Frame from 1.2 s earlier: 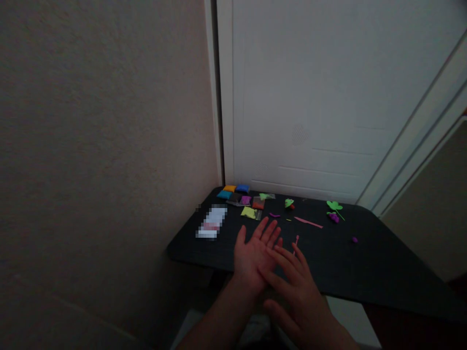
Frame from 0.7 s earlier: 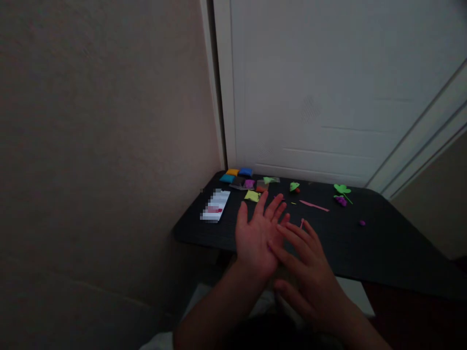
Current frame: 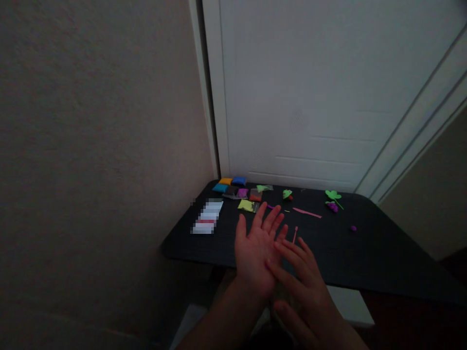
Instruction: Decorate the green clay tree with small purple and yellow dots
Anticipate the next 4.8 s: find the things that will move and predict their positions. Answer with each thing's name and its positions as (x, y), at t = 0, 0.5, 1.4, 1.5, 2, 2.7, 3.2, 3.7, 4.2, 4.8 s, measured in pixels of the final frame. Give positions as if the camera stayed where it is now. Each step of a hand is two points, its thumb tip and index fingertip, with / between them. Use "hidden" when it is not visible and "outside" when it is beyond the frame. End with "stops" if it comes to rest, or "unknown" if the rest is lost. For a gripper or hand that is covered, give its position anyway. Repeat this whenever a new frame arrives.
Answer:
left hand: (245, 212)/(265, 202) (255, 222)/(268, 217) (255, 224)/(266, 221) (259, 225)/(270, 222) (267, 188)/(268, 186) (285, 207)/(287, 214) (279, 205)/(281, 205) (277, 202)/(280, 203) (279, 201)/(280, 204) (275, 197)/(277, 201)
right hand: (275, 303)/(267, 263) (271, 263)/(268, 260) (269, 265)/(268, 257) (271, 261)/(269, 259) (288, 210)/(287, 210) (288, 208)/(286, 203) (295, 209)/(291, 202) stops

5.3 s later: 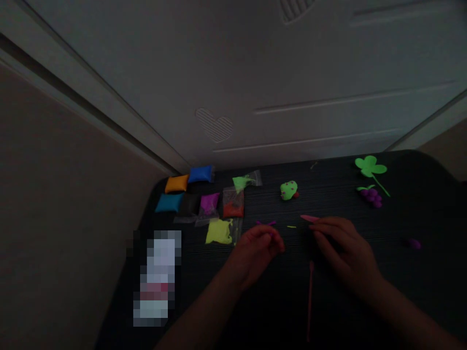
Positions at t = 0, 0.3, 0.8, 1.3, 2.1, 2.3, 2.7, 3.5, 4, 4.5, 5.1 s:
pink plastic clay knife: (320, 220) (320, 220) (320, 220) (320, 220) (323, 228) (323, 228) (321, 227) (317, 231) (311, 231) (311, 233) (311, 235)
left hand: (271, 237)/(275, 236) (266, 231)/(273, 244) (278, 245)/(280, 246) (294, 256)/(296, 250) (295, 258)/(296, 251) (295, 258)/(296, 249) (273, 235)/(275, 225) (295, 230)/(295, 228) stops
right hand: (318, 239)/(311, 229) (319, 239)/(311, 229) (319, 240)/(311, 229) (322, 226)/(319, 216) (318, 226)/(319, 222) (318, 226)/(319, 222) (319, 225)/(319, 225) (318, 235)/(309, 229) (315, 240)/(303, 229) (315, 239)/(307, 233) (314, 241)/(307, 235)

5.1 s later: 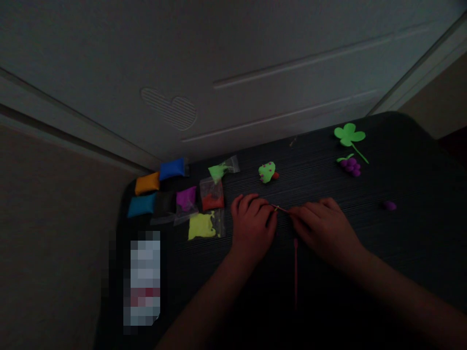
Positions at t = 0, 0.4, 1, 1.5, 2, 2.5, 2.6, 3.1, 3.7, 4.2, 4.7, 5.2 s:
pink plastic clay knife: (293, 215) (292, 216) (291, 215) (291, 212) (300, 199) (301, 204) stops
right hand: (295, 220)/(289, 215) (296, 221)/(289, 218) (294, 220)/(287, 217) (295, 220)/(289, 216) (303, 207)/(300, 202) (286, 209)/(282, 203) (285, 207)/(280, 200) (288, 208)/(285, 204) (301, 212)/(301, 210) (300, 212)/(297, 198) (304, 212)/(307, 192) (307, 209)/(309, 188)

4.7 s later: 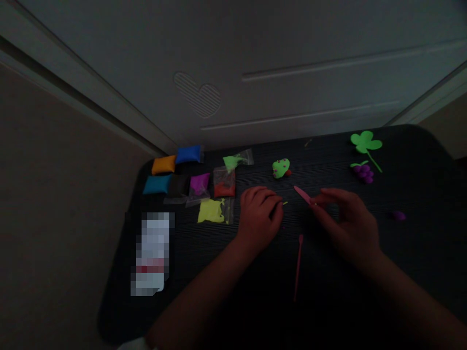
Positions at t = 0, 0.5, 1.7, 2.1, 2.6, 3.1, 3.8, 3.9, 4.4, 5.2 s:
left hand: (282, 206)/(284, 200) (281, 205)/(283, 201) (281, 205)/(283, 200) (281, 205)/(283, 201) (281, 206)/(283, 201) (281, 205)/(284, 201) (281, 209)/(284, 203) (283, 212)/(285, 207) (284, 226)/(285, 222) (282, 227)/(287, 225)
right hand: (315, 209)/(321, 190) (318, 206)/(323, 186) (314, 214)/(324, 194) (311, 223)/(309, 220) (307, 228)/(308, 224) (308, 223)/(308, 219) (303, 222)/(309, 219) (301, 219)/(310, 218) (299, 214)/(300, 213) (302, 212)/(300, 207)

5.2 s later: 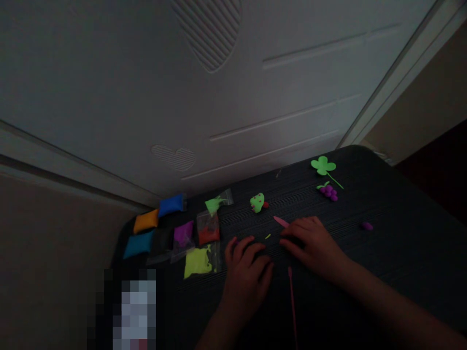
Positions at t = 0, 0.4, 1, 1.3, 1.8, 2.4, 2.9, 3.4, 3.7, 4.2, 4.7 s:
small purple clay ball: hidden hidden hidden (229, 205) (204, 194) (199, 193) (204, 199) stops
tiny yellow clay bit: hidden hidden hidden (309, 177) (270, 166) (262, 164) (276, 148) (265, 159) hidden hidden hidden
left hand: (270, 263)/(275, 260) (263, 260)/(267, 258) (241, 241)/(243, 235) (220, 212)/(229, 196) (195, 192)/(216, 195) (191, 188)/(202, 185) (192, 193)/(209, 189) (195, 196)/(208, 191) (200, 198)/(212, 193) (200, 198)/(211, 195) (198, 198)/(209, 195)
right hand: (285, 243)/(284, 237) (289, 240)/(284, 236) (290, 247)/(285, 249) unknown

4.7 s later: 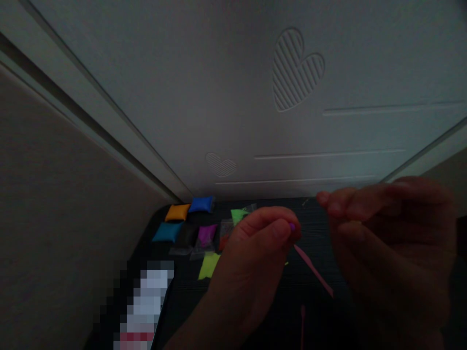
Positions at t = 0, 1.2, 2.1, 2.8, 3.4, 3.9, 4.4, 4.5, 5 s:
small purple clay ball: (292, 227) (291, 226) (292, 228) (293, 229) (293, 228) (292, 229) (292, 230) (292, 230) (301, 230)
tiny yellow clay bit: hidden (355, 227) hidden hidden (355, 229) (348, 236) (344, 221) (344, 218) (341, 206)
right hand: (345, 233)/(402, 190) (333, 233)/(404, 206) unknown

